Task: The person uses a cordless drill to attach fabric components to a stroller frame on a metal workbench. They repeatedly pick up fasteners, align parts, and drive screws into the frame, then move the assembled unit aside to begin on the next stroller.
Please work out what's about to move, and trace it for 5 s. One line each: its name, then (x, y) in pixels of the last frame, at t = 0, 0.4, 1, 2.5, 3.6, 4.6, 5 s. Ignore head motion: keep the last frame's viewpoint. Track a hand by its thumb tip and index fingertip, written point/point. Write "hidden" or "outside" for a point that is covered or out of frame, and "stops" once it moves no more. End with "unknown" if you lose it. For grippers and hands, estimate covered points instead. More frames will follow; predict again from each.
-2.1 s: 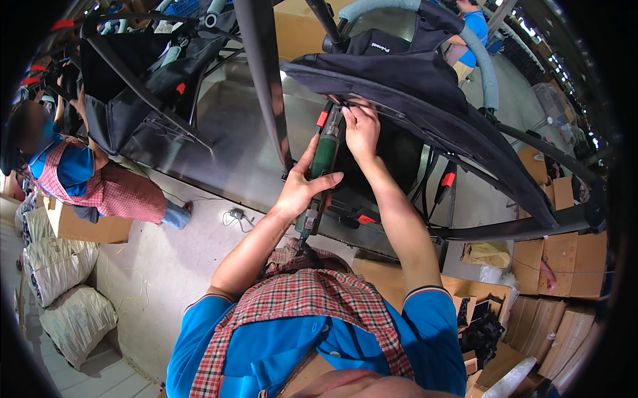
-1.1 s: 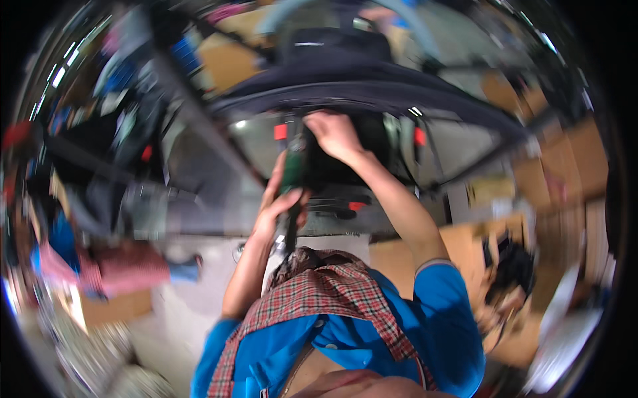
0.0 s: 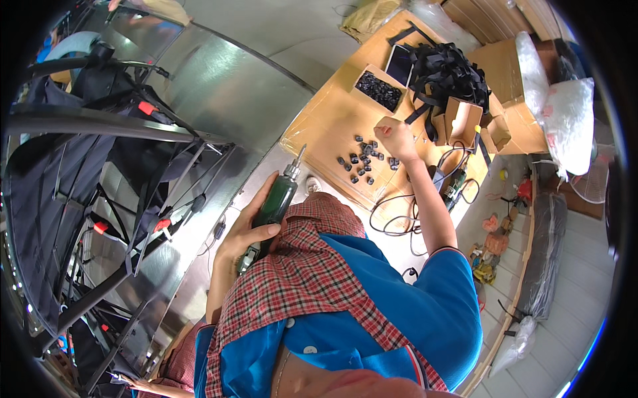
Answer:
green electric screwdriver: (276, 204) (264, 214) (217, 223) (183, 232) (162, 167) (167, 160) (169, 153)
black fabric stroller: (90, 189) (90, 189) (90, 189) (92, 169) (105, 158) (108, 155) (109, 154)
small black plastic fastener: (387, 129) (380, 141) (229, 140) (156, 156) (124, 123) hidden hidden
left hand: (280, 230)/(274, 171) (272, 240)/(262, 185) (216, 273)/(200, 195) (184, 280)/(162, 199) (168, 181)/(136, 152) (174, 167)/(139, 146) (177, 161)/(139, 143)
right hand: (378, 130)/(380, 128) (377, 139)/(380, 139) (232, 130)/(230, 133) (143, 91)/(139, 78) (141, 107)/(137, 99) (155, 97)/(147, 95) (154, 95)/(151, 92)

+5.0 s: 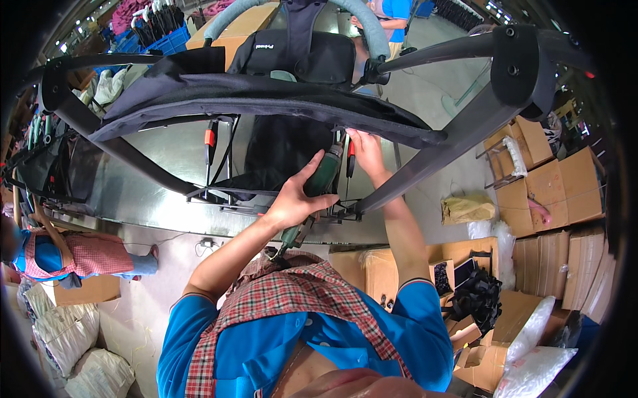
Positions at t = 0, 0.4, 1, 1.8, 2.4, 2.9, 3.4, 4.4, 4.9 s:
green electric screwdriver: (320, 179) (322, 181) (322, 180) (258, 232) (183, 175) (183, 175) (216, 225) (334, 350) (268, 352)
black fabric stroller: (291, 117) (291, 120) (289, 116) (289, 109) (292, 113) (294, 115) (283, 170) stops
small black plastic fastener: hidden hidden hidden hidden hidden hidden hidden (416, 303) (367, 296)
left hand: (335, 200)/(322, 150) (334, 206)/(320, 154) (333, 200)/(322, 152) (242, 258)/(257, 203) (213, 133)/(220, 141) (221, 133)/(230, 141) (190, 201)/(199, 203) (298, 370)/(345, 304) (258, 371)/(297, 298)
right hand: (349, 131)/(349, 125) (349, 133)/(348, 127) (349, 130)/(348, 125) (346, 152)/(353, 132) (366, 138)/(359, 142) (365, 132)/(357, 136) (424, 215)/(417, 218) (424, 303)/(419, 300) (375, 294)/(372, 290)

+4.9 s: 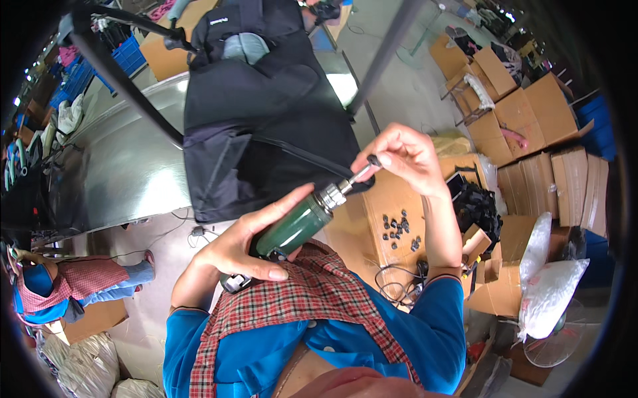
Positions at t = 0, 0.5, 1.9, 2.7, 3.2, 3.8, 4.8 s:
green electric screwdriver: (295, 228) (121, 197) (28, 165) (27, 149) hidden (207, 260) (165, 228)
black fabric stroller: (264, 114) (264, 114) (138, 84) (134, 82) (167, 85) (275, 98) hidden
small black plastic fastener: (374, 160) (217, 129) (125, 56) (110, 24) hidden hidden hidden
left hand: (286, 284)/(307, 188) (169, 253)/(190, 164) (113, 184)/(128, 109) (109, 152)/(119, 75) (92, 150)/(126, 77) (200, 240)/(213, 241) (171, 213)/(183, 217)
right hand: (381, 154)/(376, 155) (216, 121)/(222, 117) (129, 14)/outside (150, 1)/outside (164, 15)/(144, 1) (342, 86)/(337, 88) (210, 198)/(209, 194)

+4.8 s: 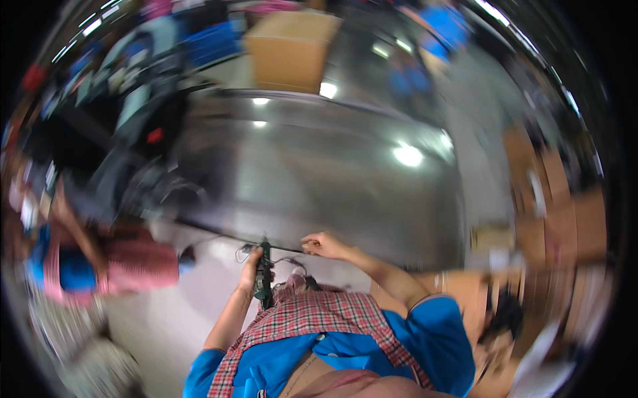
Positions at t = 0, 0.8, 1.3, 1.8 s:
green electric screwdriver: (264, 274) (324, 201) (324, 211) (324, 211)
left hand: (260, 248)/(268, 253) (320, 214)/(323, 193) (325, 274)/(324, 258) (344, 286)/(340, 269)
right hand: (306, 248)/(302, 241) (431, 321)/(434, 317) (490, 292)/(491, 299) (493, 281)/(498, 293)

